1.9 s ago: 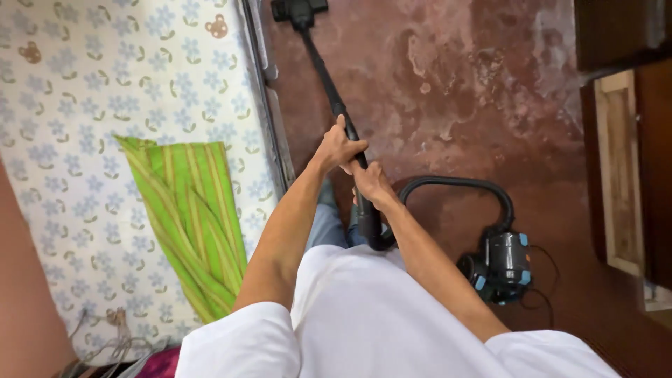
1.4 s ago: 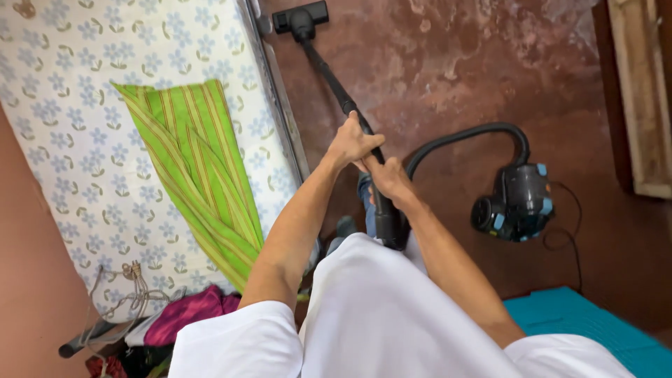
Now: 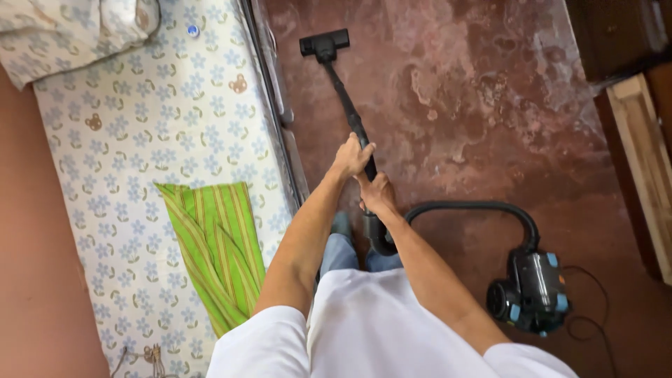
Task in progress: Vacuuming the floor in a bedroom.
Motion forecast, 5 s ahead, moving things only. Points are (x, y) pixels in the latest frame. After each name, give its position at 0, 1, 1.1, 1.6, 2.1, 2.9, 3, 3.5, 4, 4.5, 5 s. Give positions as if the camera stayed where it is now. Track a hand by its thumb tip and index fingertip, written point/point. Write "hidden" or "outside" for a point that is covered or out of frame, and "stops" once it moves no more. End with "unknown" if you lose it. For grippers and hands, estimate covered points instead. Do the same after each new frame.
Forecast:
black vacuum cleaner wand with floor head: (355, 122) outside outside (343, 17) (407, 154) (467, 246) (473, 257) (458, 210) (417, 122) outside outside
left hand: (373, 146)/(357, 144) outside/(325, 1) outside/(327, 2) (363, 41)/(352, 46) (436, 187)/(403, 166) (496, 278)/(474, 264) (512, 299)/(485, 279) (480, 240)/(459, 221) (432, 149)/(415, 130) (418, 36)/(400, 29) outside
right hand: (352, 168)/(365, 189) (316, 14)/(342, 36) (319, 13)/(345, 33) (346, 63)/(372, 83) (420, 211)/(437, 232) (490, 309)/(502, 336) (498, 327)/(510, 362) (469, 263)/(473, 288) (418, 167)/(422, 197) (399, 36)/(406, 68) outside/(400, 8)

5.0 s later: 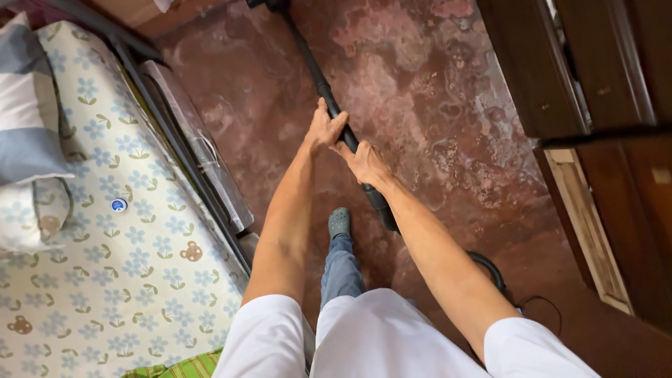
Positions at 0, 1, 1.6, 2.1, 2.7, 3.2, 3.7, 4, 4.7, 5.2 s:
black vacuum cleaner wand with floor head: (324, 91) (432, 239) (507, 350) outside (543, 377) (497, 233) (446, 144) (415, 96) (438, 105) (445, 98)
left hand: (346, 112)/(330, 101) (452, 255)/(433, 239) (529, 362)/(503, 336) outside outside/(535, 366) (515, 247)/(491, 231) (473, 163)/(451, 152) (443, 118)/(421, 107) (480, 140)/(431, 118) (486, 139)/(437, 112)
right hand: (335, 143)/(355, 167) (455, 302)/(466, 303) outside outside outside (520, 281)/(519, 303) (470, 189)/(473, 214) (440, 143)/(446, 171) (475, 162)/(471, 189) (483, 163)/(496, 174)

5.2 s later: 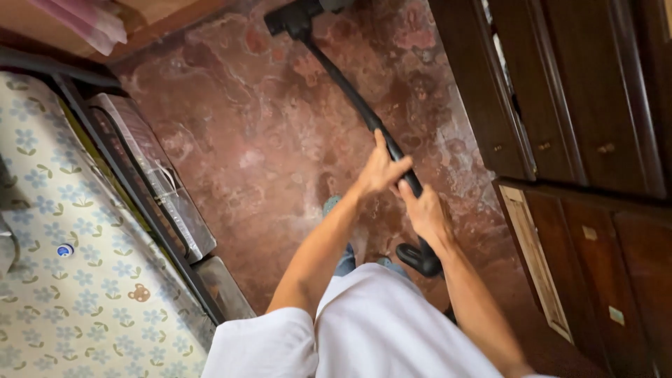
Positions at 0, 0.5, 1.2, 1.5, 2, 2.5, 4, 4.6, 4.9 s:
black vacuum cleaner wand with floor head: (373, 122) (394, 143) (495, 290) (498, 367) outside outside (481, 162) (544, 324) outside
left hand: (410, 162)/(371, 133) (425, 162)/(392, 136) (554, 334)/(503, 303) outside outside outside (504, 182)/(490, 175) (567, 346)/(548, 325) outside
right hand: (401, 186)/(418, 195) (420, 190)/(429, 213) (538, 347)/(549, 368) outside outside outside (498, 210)/(525, 195) outside outside

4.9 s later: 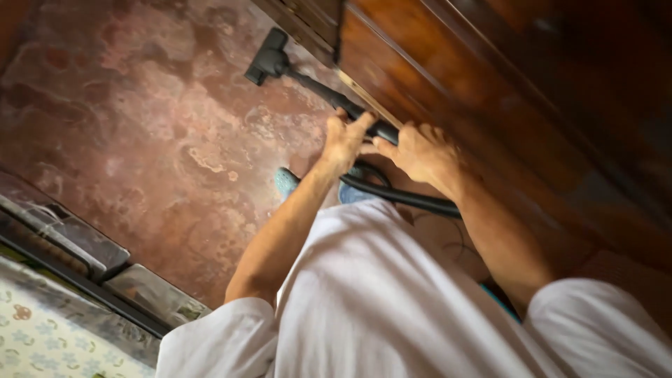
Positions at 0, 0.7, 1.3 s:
black vacuum cleaner wand with floor head: (338, 102) (327, 124) outside
left hand: (372, 113)/(365, 111) (370, 142)/(357, 133) outside
right hand: (375, 146)/(408, 143) (371, 175)/(395, 177) (255, 35)/(276, 25)

